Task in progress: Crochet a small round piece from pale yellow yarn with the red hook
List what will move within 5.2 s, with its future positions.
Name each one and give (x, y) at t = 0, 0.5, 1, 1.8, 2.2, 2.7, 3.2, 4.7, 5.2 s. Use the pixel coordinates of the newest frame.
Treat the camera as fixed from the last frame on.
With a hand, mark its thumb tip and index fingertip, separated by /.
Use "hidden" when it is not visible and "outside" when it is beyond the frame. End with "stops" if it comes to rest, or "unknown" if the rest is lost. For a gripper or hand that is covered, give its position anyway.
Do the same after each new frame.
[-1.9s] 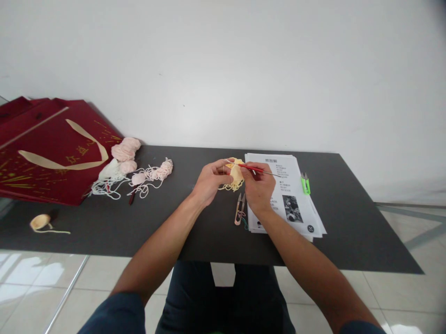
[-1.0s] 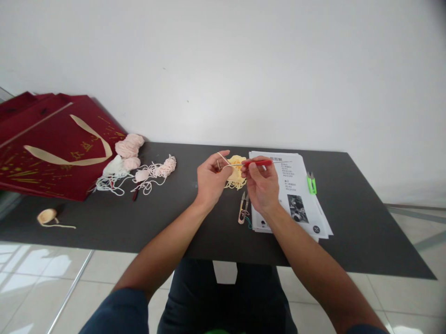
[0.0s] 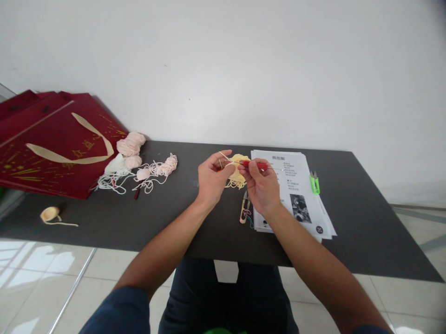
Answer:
red crochet hook: (254, 164) (262, 164) (264, 168) (254, 179) (263, 169) (268, 166) (264, 162) (263, 164) (264, 169)
small round pale yellow crochet piece: (234, 170) (233, 169) (233, 170) (231, 169) (233, 172) (230, 172) (232, 171) (226, 173) (219, 176)
left hand: (236, 165)/(232, 152) (233, 165)/(229, 151) (231, 163)/(227, 151) (232, 160)/(227, 148) (236, 166)/(233, 151) (231, 168)/(234, 154) (236, 166)/(235, 156) (233, 165)/(231, 149) (224, 172)/(233, 161)
right hand: (252, 160)/(252, 163) (254, 161)/(259, 163) (253, 165)/(258, 166) (241, 174)/(240, 171) (250, 165)/(255, 166) (254, 165)/(262, 165) (259, 159)/(263, 161) (253, 163)/(259, 163) (251, 169)/(257, 168)

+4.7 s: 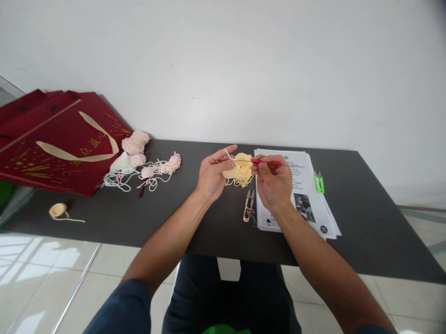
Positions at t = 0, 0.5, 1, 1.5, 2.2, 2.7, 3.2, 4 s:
red crochet hook: (268, 162) (269, 167) (268, 167) (266, 162) (259, 163) (258, 163) (262, 164) (271, 166)
small round pale yellow crochet piece: (230, 171) (224, 174) (221, 175) (227, 172) (238, 169) (238, 169) (236, 169) (234, 168)
left hand: (237, 163)/(236, 147) (229, 170)/(237, 159) (226, 172)/(237, 164) (235, 168)/(237, 158) (242, 166)/(244, 158) (242, 165)/(239, 148) (237, 166)/(237, 149) (236, 164)/(233, 148)

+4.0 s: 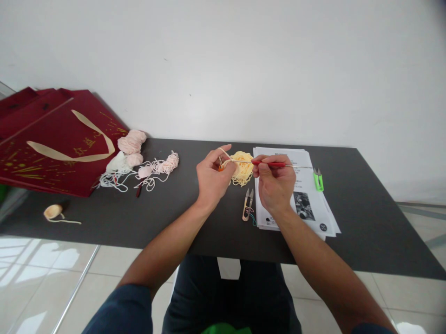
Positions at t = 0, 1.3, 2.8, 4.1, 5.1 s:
red crochet hook: (270, 164) (262, 165) (267, 167) (270, 162) (259, 165)
left hand: (234, 163)/(231, 146) (226, 159)/(226, 147) (237, 164)/(235, 151) (235, 166)/(238, 153) (239, 162)/(236, 145)
right hand: (259, 161)/(266, 162) (252, 164)/(256, 162) (253, 165)/(257, 165) (259, 162)/(266, 162) (252, 163)/(253, 161)

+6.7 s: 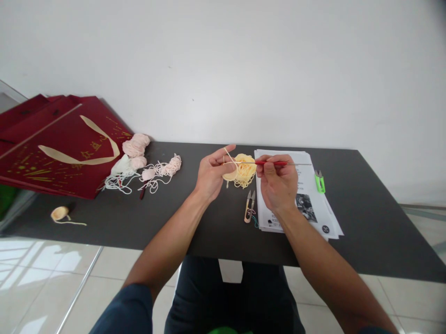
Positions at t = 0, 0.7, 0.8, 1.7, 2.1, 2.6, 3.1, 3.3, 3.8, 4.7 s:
red crochet hook: (272, 163) (270, 165) (270, 166) (258, 165) (260, 165) (268, 167) (269, 170) (268, 170) (266, 174) (269, 165)
left hand: (239, 166)/(236, 146) (233, 171)/(240, 152) (233, 172)/(239, 155) (242, 167)/(239, 149) (242, 169)/(241, 154) (237, 166)/(234, 149) stops
right hand: (265, 162)/(271, 161) (265, 163)/(269, 163) (264, 163)/(269, 164) (256, 162)/(257, 163) (258, 162)/(258, 163) (260, 165)/(265, 166) (260, 167)/(264, 167) (258, 168)/(263, 168) (257, 170)/(261, 169) (264, 163)/(268, 164)

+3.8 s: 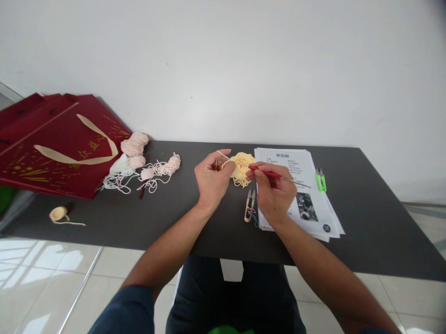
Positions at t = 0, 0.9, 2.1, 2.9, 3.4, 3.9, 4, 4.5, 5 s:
red crochet hook: (266, 173) (269, 164) (256, 175) (274, 165) (273, 163) (263, 162) (263, 162) (257, 177) (268, 161)
left hand: (232, 163)/(230, 151) (235, 164)/(232, 151) (233, 158)/(230, 144) (235, 166)/(237, 153) (239, 168)/(238, 157) (242, 165)/(239, 152) (241, 162)/(237, 151) (239, 158)/(230, 144) (239, 162)/(234, 144)
right hand: (257, 169)/(261, 168) (264, 161)/(268, 162) (245, 176)/(246, 171) (264, 164)/(270, 164) (268, 159)/(272, 160) (260, 159)/(262, 160) (259, 160)/(261, 160) (246, 175)/(247, 168) (263, 160)/(267, 160)

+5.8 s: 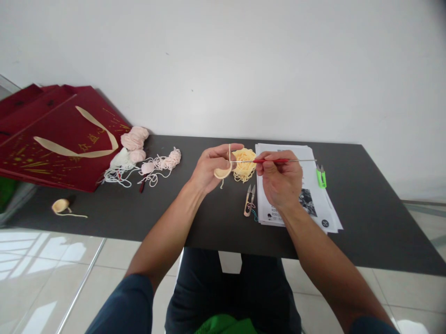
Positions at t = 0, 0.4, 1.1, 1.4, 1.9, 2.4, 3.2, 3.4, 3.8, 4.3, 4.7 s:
red crochet hook: (272, 161) (270, 162) (267, 158) (263, 157) (261, 158) (266, 160) (271, 163) (269, 165) (257, 176) (264, 164) (254, 177)
small round pale yellow crochet piece: (222, 171) (219, 174) (228, 168) (234, 162) (237, 165) (238, 164) (236, 164) stops
left hand: (232, 166)/(242, 147) (230, 170)/(244, 156) (237, 164)/(239, 157) (241, 159)/(238, 141) (242, 159)/(239, 141) (238, 161)/(233, 138) (236, 158)/(230, 140) (234, 157)/(228, 140) (228, 155)/(223, 142) stops
right hand: (266, 161)/(269, 160) (266, 162)/(268, 161) (265, 157)/(267, 157) (261, 155)/(261, 155) (259, 156)/(259, 156) (261, 157)/(264, 159) (263, 160)/(267, 161) (260, 163)/(262, 162) (249, 174)/(247, 170) (255, 162)/(256, 160) (245, 178)/(243, 171)

